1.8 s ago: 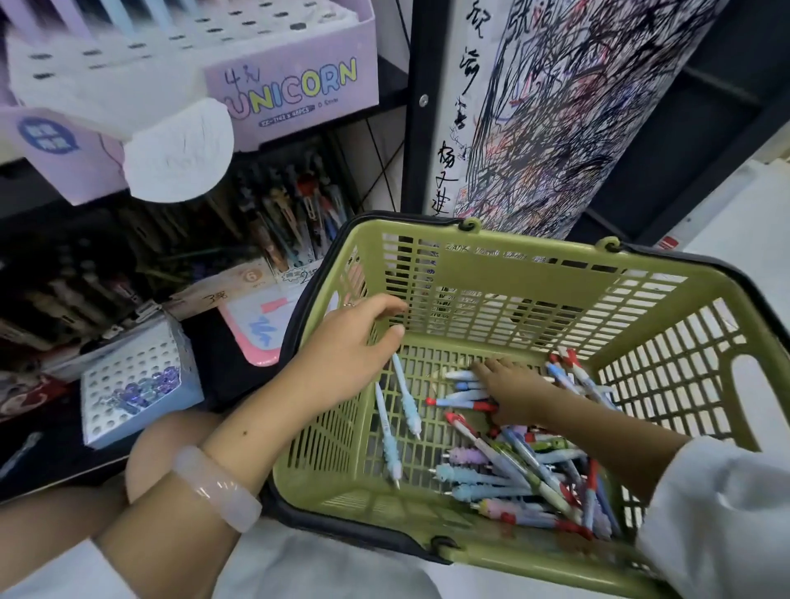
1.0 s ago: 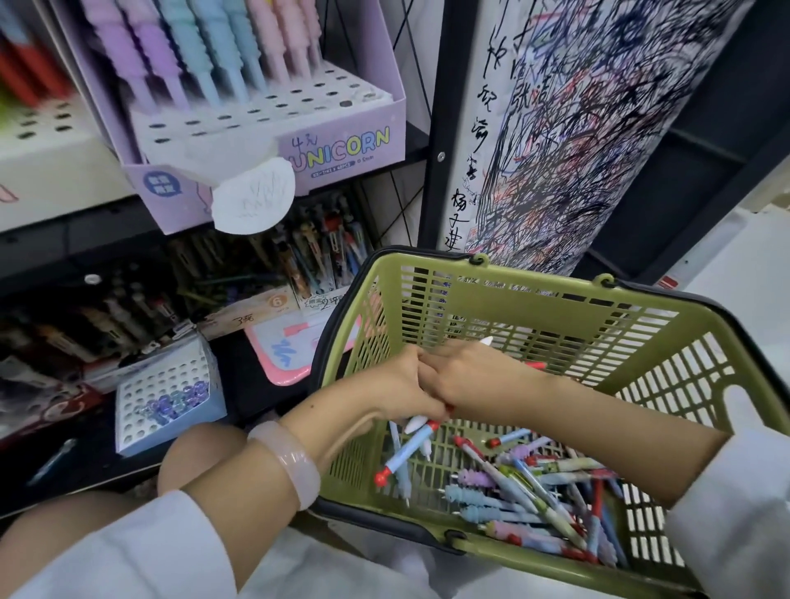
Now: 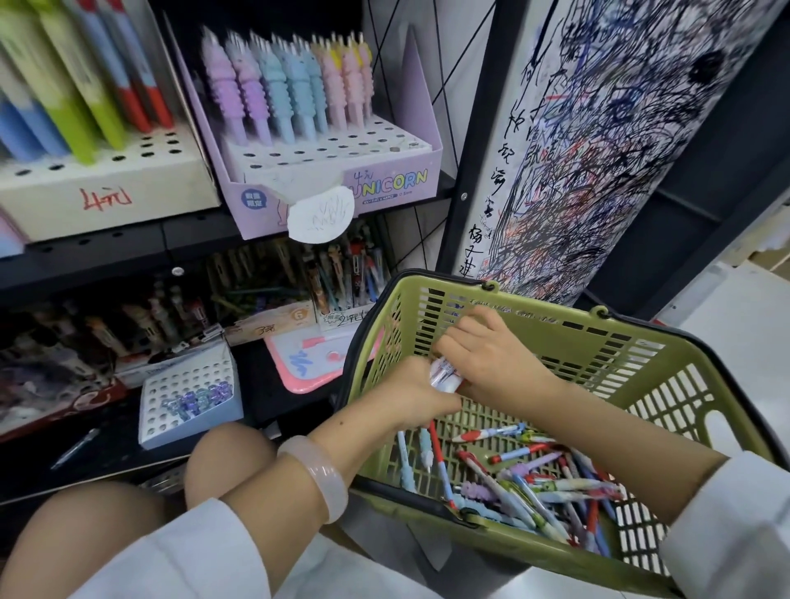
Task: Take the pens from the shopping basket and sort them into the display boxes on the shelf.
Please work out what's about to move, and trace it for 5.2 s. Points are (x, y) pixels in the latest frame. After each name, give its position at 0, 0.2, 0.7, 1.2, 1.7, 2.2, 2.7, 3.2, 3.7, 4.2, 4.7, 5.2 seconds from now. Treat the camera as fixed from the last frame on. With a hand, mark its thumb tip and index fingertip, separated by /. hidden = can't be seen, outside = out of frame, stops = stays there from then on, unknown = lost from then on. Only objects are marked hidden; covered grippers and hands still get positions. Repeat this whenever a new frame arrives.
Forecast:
blue and white pen with red grip: hidden hidden (448, 299) (360, 292) outside outside outside outside outside stops
red and white pen: hidden (457, 356) (395, 294) (320, 299) (25, 268) outside outside outside outside outside outside outside
blue pen with red ball top: hidden hidden (395, 391) (293, 412) outside outside outside outside outside outside outside outside
blue and white pen with red grip: hidden (443, 342) (373, 285) (293, 286) outside outside outside outside outside outside outside outside
left hand: (455, 402)/(449, 393) (438, 393)/(440, 383) (419, 324)/(417, 317) (349, 327)/(346, 333) (56, 276)/(57, 270) outside outside outside outside outside outside outside
right hand: (463, 370)/(447, 357) (473, 333)/(458, 299) (454, 302)/(460, 284) (379, 233)/(368, 206) outside outside outside outside outside outside outside outside

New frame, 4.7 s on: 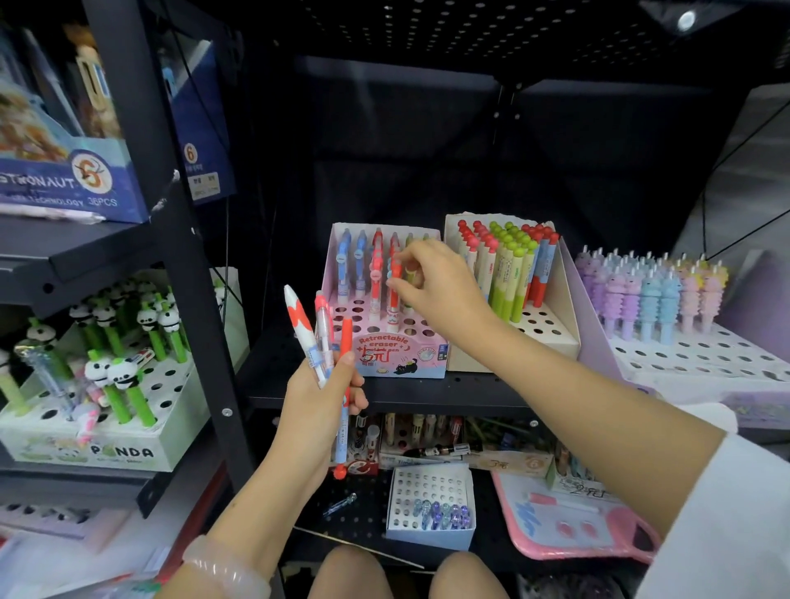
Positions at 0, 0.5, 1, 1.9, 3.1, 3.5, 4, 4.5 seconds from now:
blue pen with red ball top: (343, 398) (376, 336) (457, 342) (553, 255) (547, 267) stops
pink and white pen: (325, 333) (340, 333) (410, 338) (467, 326) (416, 261) (376, 288) stops
blue and white pen with red grip: (304, 333) (311, 333) (387, 323) (437, 315) (348, 316) (322, 319) (329, 330) (381, 334)
left hand: (349, 351)/(354, 360) (354, 351)/(369, 356) (424, 350)/(436, 367) (466, 340)/(467, 352) (378, 337)/(390, 339) (338, 339)/(349, 351) (325, 314)/(350, 313) (290, 317)/(357, 332)
right hand: (386, 273)/(393, 253) (389, 281)/(387, 287) (480, 339)/(462, 327) (545, 260)/(547, 264) (437, 213)/(439, 207) (369, 273)/(378, 263) (368, 325)/(374, 328) (420, 304)/(408, 291)

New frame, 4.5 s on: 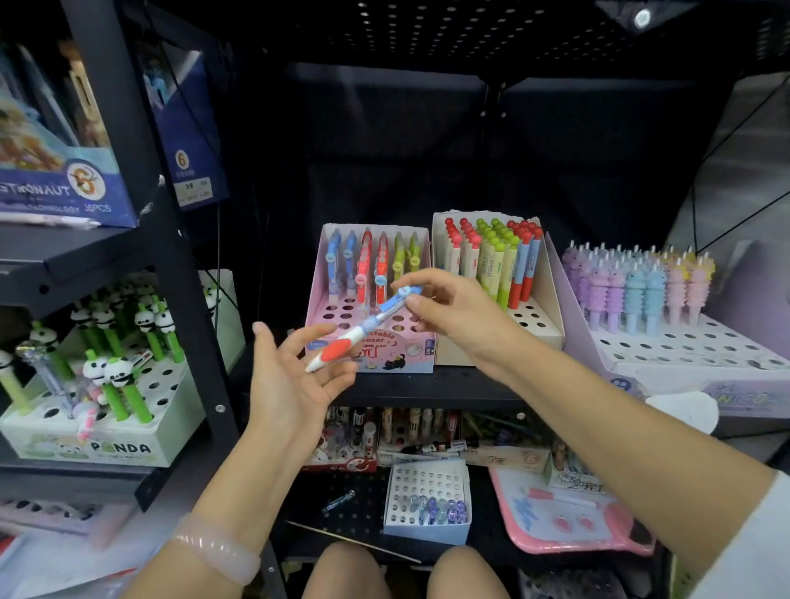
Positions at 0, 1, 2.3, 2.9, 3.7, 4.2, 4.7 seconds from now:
blue and white pen with red grip: (363, 329) (346, 256) (360, 275) hidden hidden hidden hidden
light blue unicorn pen: hidden hidden outside outside outside (762, 557) (703, 518)
light blue unicorn pen: hidden hidden hidden outside outside outside (602, 477)
blue pen with red ball top: hidden hidden hidden outside outside outside (626, 456)
left hand: (276, 315)/(342, 328) (301, 323)/(292, 297) (454, 356)/(457, 332) outside outside (782, 574)/(786, 563) (630, 439)/(634, 452)
right hand: (402, 299)/(390, 287) (356, 215)/(363, 206) (483, 308)/(463, 289) outside outside (757, 597)/(761, 517) (712, 551)/(683, 505)

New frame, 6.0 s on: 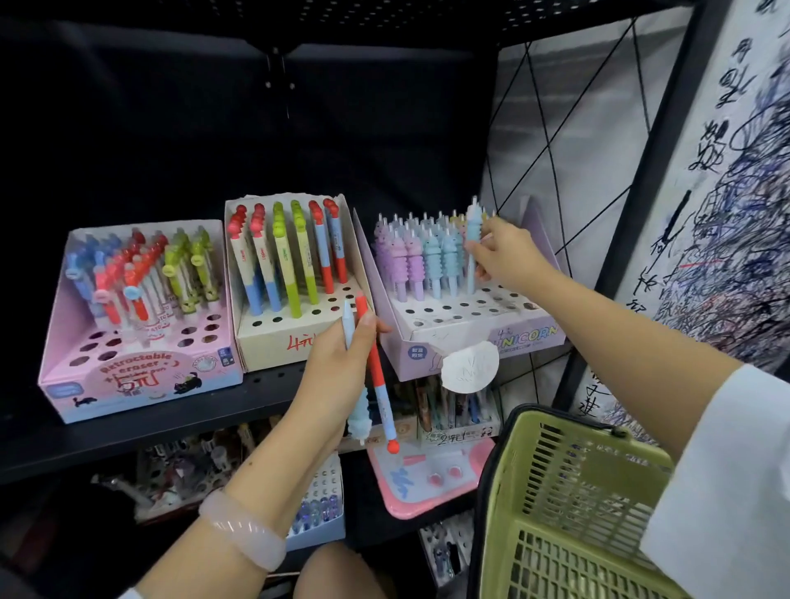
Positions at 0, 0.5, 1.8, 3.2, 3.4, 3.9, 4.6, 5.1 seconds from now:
light blue unicorn pen: (473, 243) (466, 258) stops
light blue unicorn pen: (355, 383) (345, 384) (266, 377) (450, 251) (442, 272) stops
blue pen with red ball top: (378, 377) (379, 355) (339, 249) stops
left hand: (363, 308)/(388, 332) (329, 304)/(356, 318) (263, 307)/(289, 308) (376, 347)/(380, 323) (381, 353)/(387, 329) (539, 448)/(554, 435) (603, 570)/(608, 556) (591, 562)/(595, 553)
right hand: (467, 242)/(476, 242) (409, 315)/(382, 286) (351, 245)/(356, 253) (437, 243)/(451, 263) (431, 276)/(452, 292) (568, 409)/(557, 408) outside outside

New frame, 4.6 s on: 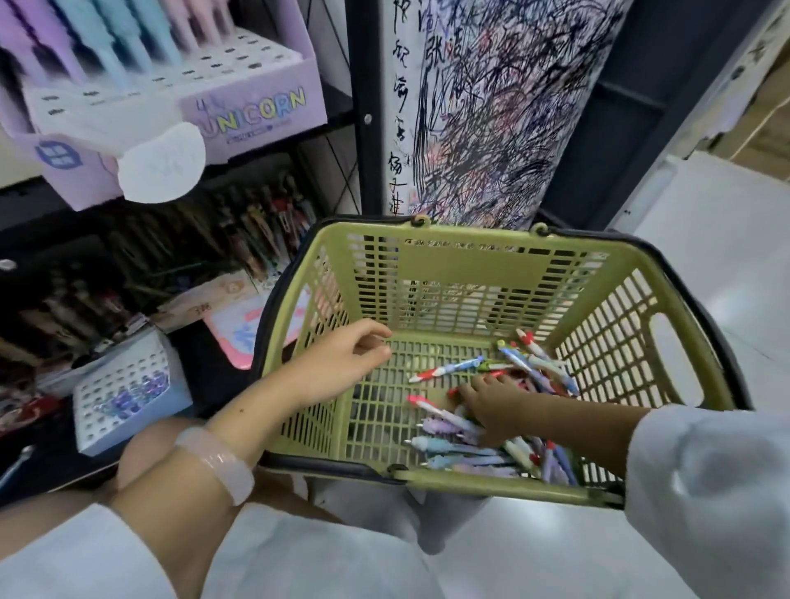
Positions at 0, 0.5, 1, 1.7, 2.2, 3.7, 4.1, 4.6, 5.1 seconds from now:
blue and white pen with red grip: hidden hidden (376, 347) (127, 245) outside outside outside outside outside
green and white pen: hidden (460, 373) (369, 268) (89, 211) outside outside outside outside outside
purple unicorn pen: hidden hidden (358, 241) outside outside hidden hidden outside outside
green and white pen: hidden hidden (350, 283) (1, 224) outside hidden hidden outside outside
left hand: (392, 345)/(401, 333) (382, 343)/(391, 334) (393, 300)/(395, 290) (121, 243)/(119, 253) outside outside unknown
right hand: (474, 439)/(460, 387) (455, 401)/(446, 362) (340, 240)/(335, 234) (124, 172)/(80, 176) outside unknown

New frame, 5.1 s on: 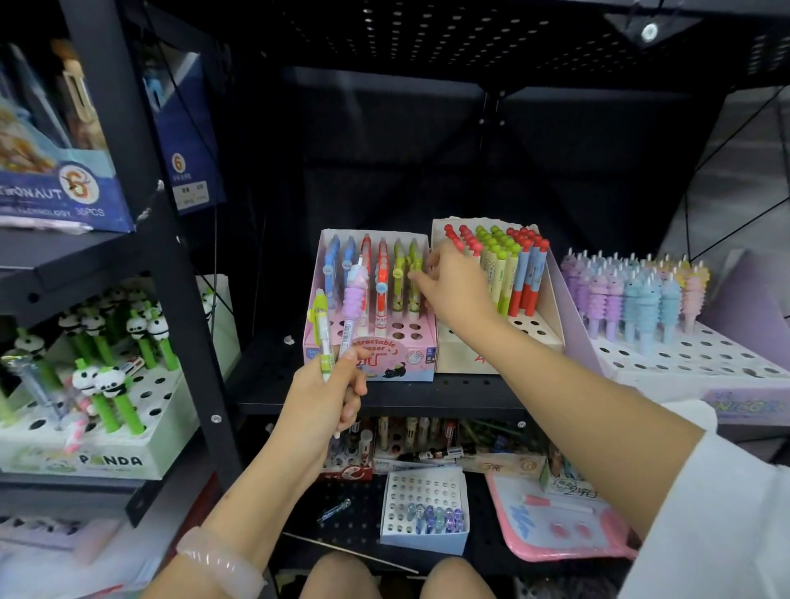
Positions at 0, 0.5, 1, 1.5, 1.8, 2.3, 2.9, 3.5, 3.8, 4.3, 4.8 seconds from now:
purple unicorn pen: (353, 306) (417, 297) (637, 285) (618, 301) (607, 314) (610, 315) (610, 315) (610, 315) (610, 315) (610, 315) hidden
green and white pen: (323, 336) (368, 339) (525, 356) (536, 354) (537, 352) (476, 307) (410, 273) (400, 289) (400, 289) hidden hidden
left hand: (351, 350)/(367, 359) (394, 346)/(408, 353) (519, 355)/(541, 357) (530, 360)/(544, 349) (530, 363)/(539, 351) (457, 346)/(468, 328) (362, 361)/(373, 340) (411, 378)/(423, 358) (616, 461)/(634, 441) outside outside
right hand: (410, 266)/(427, 266) (426, 258)/(413, 256) (658, 246)/(651, 249) (620, 274)/(612, 267) (603, 299)/(606, 285) (494, 261)/(494, 259) (408, 234)/(419, 227) (428, 305)/(429, 295) (625, 415)/(611, 412) outside outside

